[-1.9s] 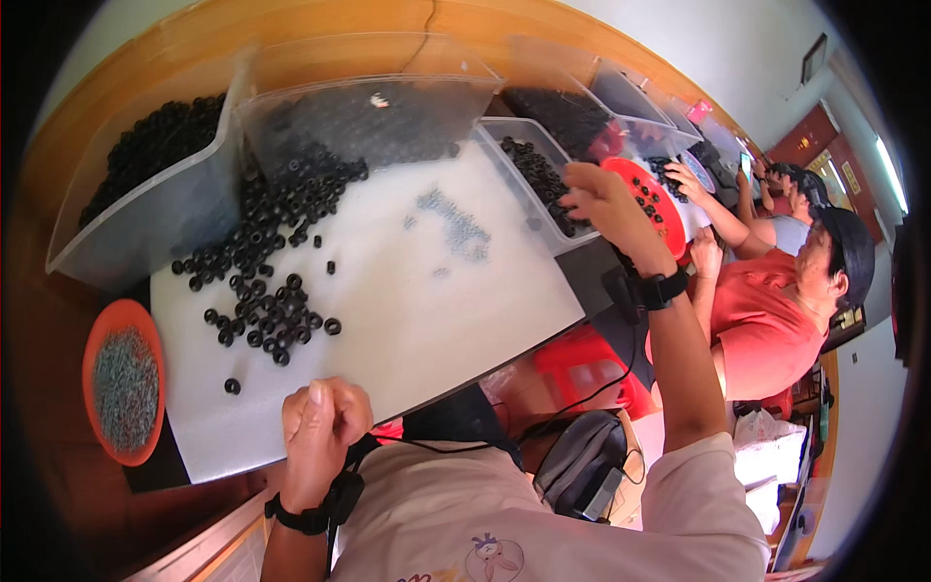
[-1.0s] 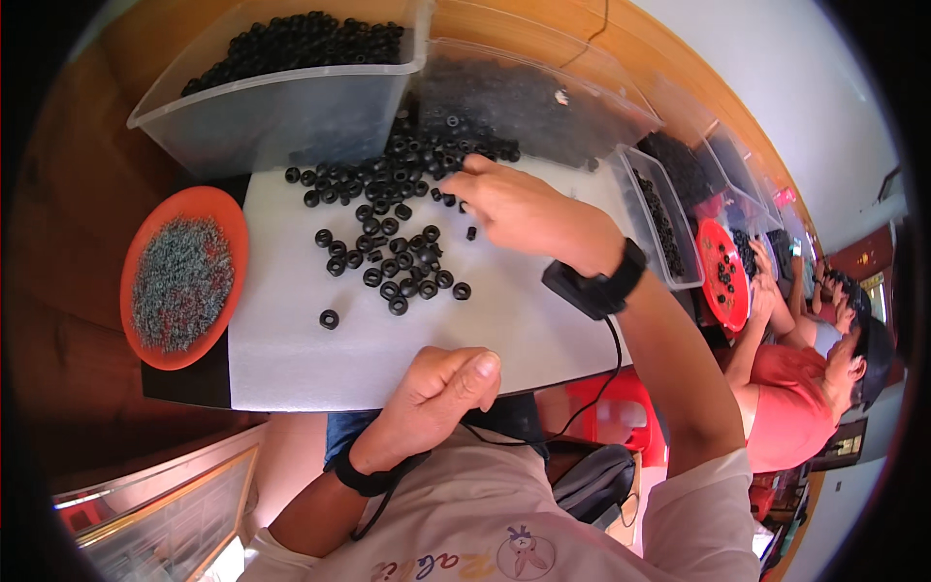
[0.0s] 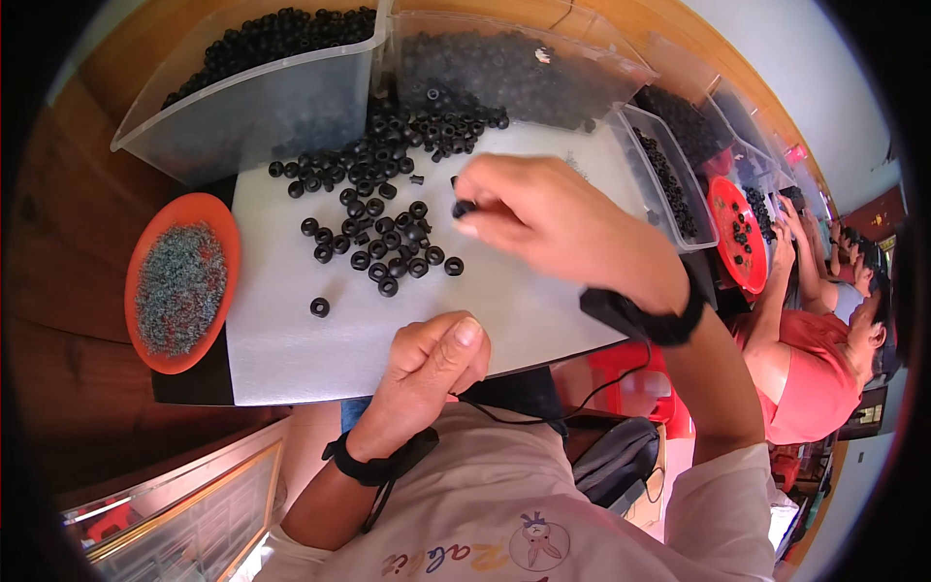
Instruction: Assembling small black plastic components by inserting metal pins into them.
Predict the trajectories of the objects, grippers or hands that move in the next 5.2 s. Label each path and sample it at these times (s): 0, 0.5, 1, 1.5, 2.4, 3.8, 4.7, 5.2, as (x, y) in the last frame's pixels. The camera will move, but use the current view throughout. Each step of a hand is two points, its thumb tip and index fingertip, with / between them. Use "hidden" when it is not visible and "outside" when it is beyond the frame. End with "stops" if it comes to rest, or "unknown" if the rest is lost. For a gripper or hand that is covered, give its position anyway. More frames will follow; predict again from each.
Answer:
round black plastic bead housing: (464, 210) (483, 318) (469, 341) (468, 337) (478, 334) (415, 312) (355, 338) (179, 374)
left hand: (470, 324)/(472, 376) (462, 320)/(482, 305) (444, 333)/(472, 320) (454, 327)/(478, 345) (462, 322)/(483, 339) (389, 297)/(433, 319) (315, 336)/(363, 341) (164, 387)/(192, 379)
right hand: (473, 225)/(483, 203) (495, 338)/(484, 303) (482, 359)/(477, 325) (564, 270)/(555, 251) (534, 187)/(534, 174) (483, 280)/(485, 264) (454, 271)/(450, 247) (302, 342)/(262, 340)

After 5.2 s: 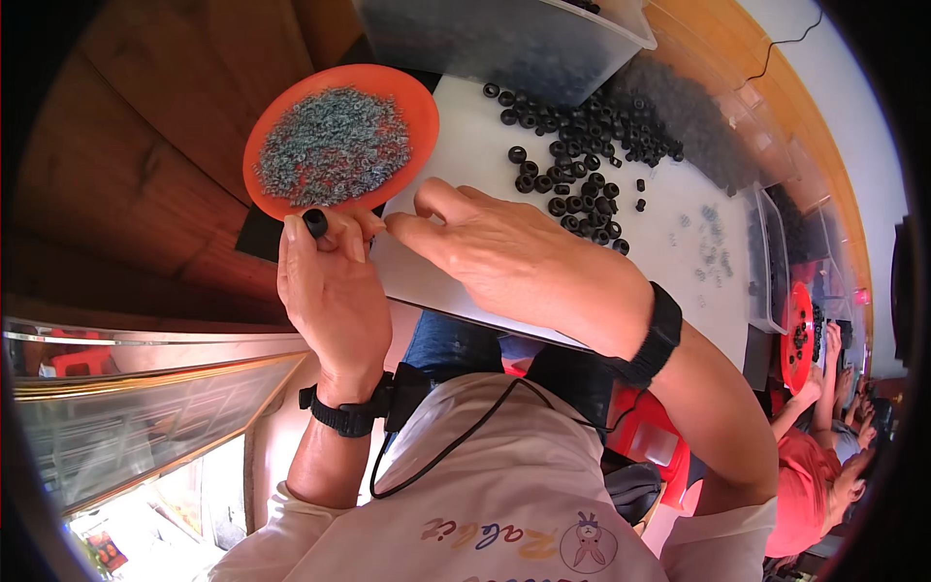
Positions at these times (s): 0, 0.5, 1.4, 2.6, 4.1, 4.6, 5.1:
round black plastic bead housing: (314, 223) (296, 236) (237, 245) (531, 262) (650, 288) stops
small black plastic plunger insert: (640, 185) (640, 185) (640, 185) (640, 185) (640, 185) (657, 221) (674, 268)
left hand: (290, 226)/(333, 234) (269, 240)/(313, 248) (217, 253)/(248, 252) (510, 241)/(538, 278) (648, 265)/(645, 299) (641, 270)/(634, 305) (638, 265)/(637, 299)
right hand: (473, 253)/(432, 232) (412, 247)/(415, 247) (379, 243)/(361, 224) (605, 278)/(601, 263) (686, 207)/(678, 186) (633, 185)/(637, 182) (678, 277)/(677, 270)

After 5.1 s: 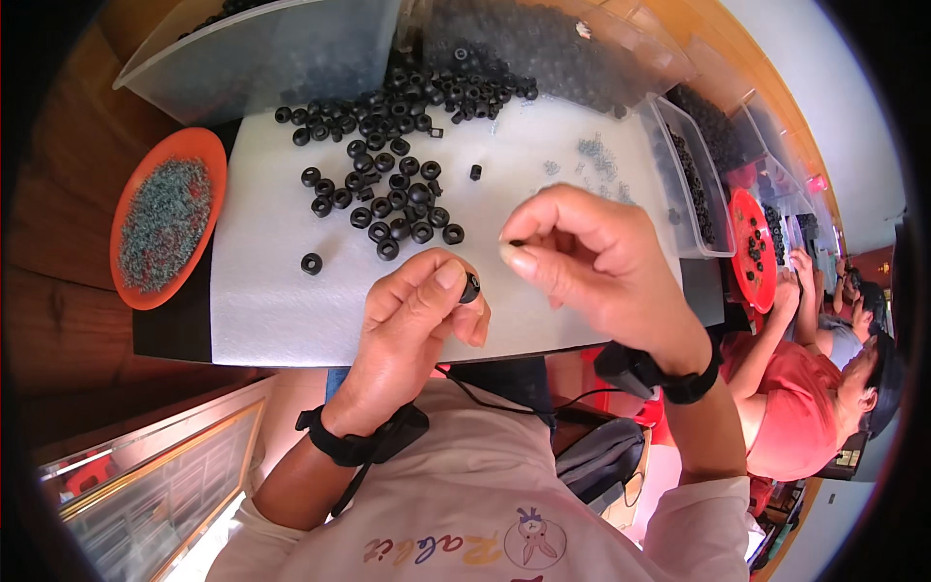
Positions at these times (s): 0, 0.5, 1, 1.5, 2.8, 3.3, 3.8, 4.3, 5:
round black plastic bead housing: (468, 288) (475, 303) (480, 311) (491, 331) (490, 370) (476, 360) (474, 360) (484, 334) (491, 328)
small black plastic plunger insert: (516, 243) (517, 291) (522, 313) (513, 334) (502, 371) (489, 365) (489, 360) (498, 343) (502, 334)
left hand: (448, 264)/(470, 299) (457, 273)/(473, 317) (465, 280)/(476, 328) (479, 292)/(487, 345) (495, 330)/(486, 382) (479, 316)/(473, 377) (484, 313)/(477, 375) (472, 293)/(484, 353) (480, 300)/(488, 347)
right hand: (514, 258)/(515, 248) (540, 304)/(526, 283) (530, 324)/(536, 295) (520, 352)/(530, 320) (500, 408)/(469, 324) (479, 396)/(474, 330) (474, 381)/(496, 340) (488, 353)/(501, 307) (492, 355)/(507, 325)

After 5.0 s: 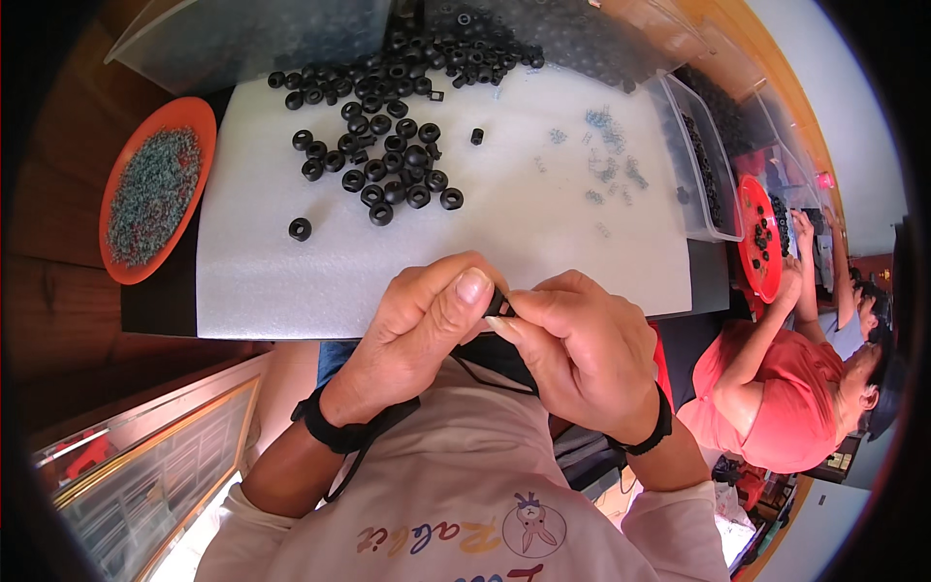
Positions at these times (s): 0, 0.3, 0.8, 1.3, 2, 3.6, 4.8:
round black plastic bead housing: (493, 301) (498, 306) (499, 302) (511, 298) (495, 276) (494, 276) (510, 331)
small black plastic plunger insert: (505, 308) (511, 314) (507, 305) (518, 302) (510, 277) (527, 282) (524, 339)
left hand: (482, 269)/(490, 322) (485, 268)/(488, 319) (488, 270)/(495, 305) (497, 269)/(495, 310) (484, 248)/(496, 294) (477, 237)/(500, 293) (510, 291)/(495, 334)
right hand: (493, 330)/(511, 298) (517, 316)/(517, 292) (514, 314)/(521, 299) (503, 318)/(543, 296) (563, 241)/(549, 265) (541, 299)/(542, 283) (522, 357)/(535, 331)

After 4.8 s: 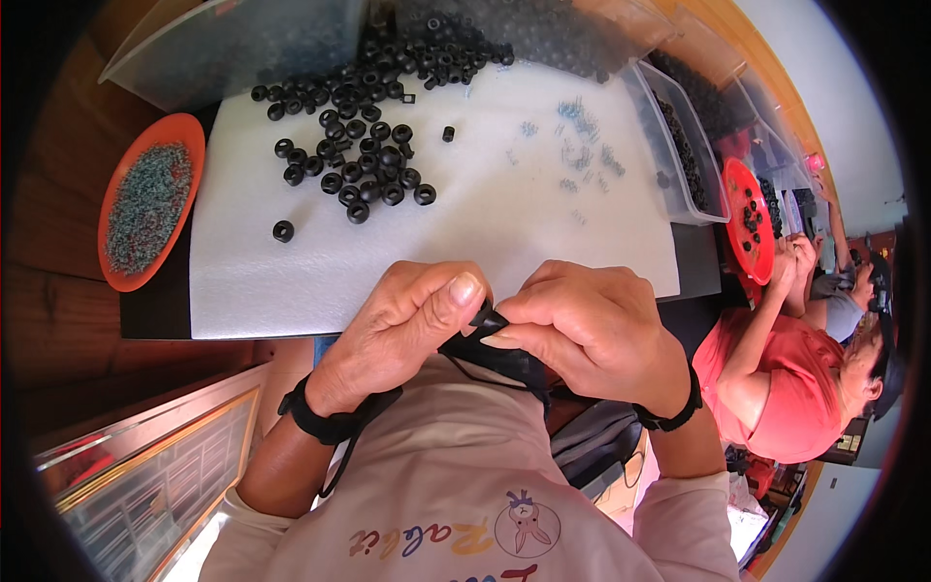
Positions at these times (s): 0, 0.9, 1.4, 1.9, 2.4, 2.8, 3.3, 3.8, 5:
round black plastic bead housing: (482, 316) (466, 311) (461, 289) (465, 286) (473, 303) (468, 308) (463, 306) (460, 301) (466, 271)
small black plastic plunger insert: (496, 323) (476, 323) (474, 303) (486, 303) (487, 314) (477, 318) hidden hidden (480, 277)
left hand: (474, 273)/(470, 321) (461, 269)/(481, 318) (446, 242)/(463, 305) (447, 241)/(467, 304) (463, 256)/(466, 314) (458, 258)/(475, 319) (454, 250)/(467, 322) (456, 247)/(452, 323) (442, 231)/(465, 293)
right hand: (496, 342)/(506, 314) (470, 350)/(459, 266) (467, 328)/(483, 293) (480, 320)/(508, 298) (485, 341)/(500, 302) (466, 347)/(452, 257) (467, 328)/(487, 290) (459, 320)/(475, 285) (477, 296)/(483, 262)

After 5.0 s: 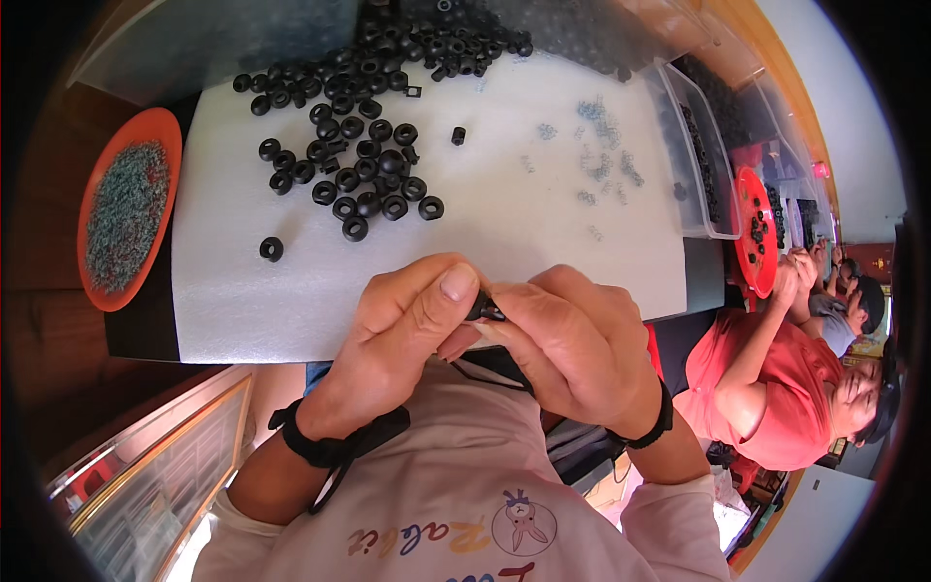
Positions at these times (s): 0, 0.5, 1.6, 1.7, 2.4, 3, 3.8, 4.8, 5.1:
round black plastic bead housing: (479, 304) (472, 298) (487, 318) (487, 318) (491, 330) (501, 354) (496, 361) (473, 355) hidden
small black plastic plunger insert: (495, 311) (522, 305) (509, 331) (509, 331) (511, 334) (516, 359) (509, 370) hidden hidden
left hand: (454, 262)/(476, 325) (457, 257)/(478, 321) (474, 278)/(479, 334) (476, 280)/(478, 335) (490, 297)/(478, 340) (499, 336)/(501, 347) (498, 337)/(494, 360) (476, 294)/(464, 377) (475, 287)/(464, 367)
right hand: (488, 328)/(500, 297) (526, 323)/(523, 300) (528, 337)/(525, 328) (531, 338)/(525, 328) (521, 344)/(530, 334) (513, 370)/(531, 353) (511, 389)/(522, 350) (480, 384)/(463, 320) (465, 368)/(470, 313)

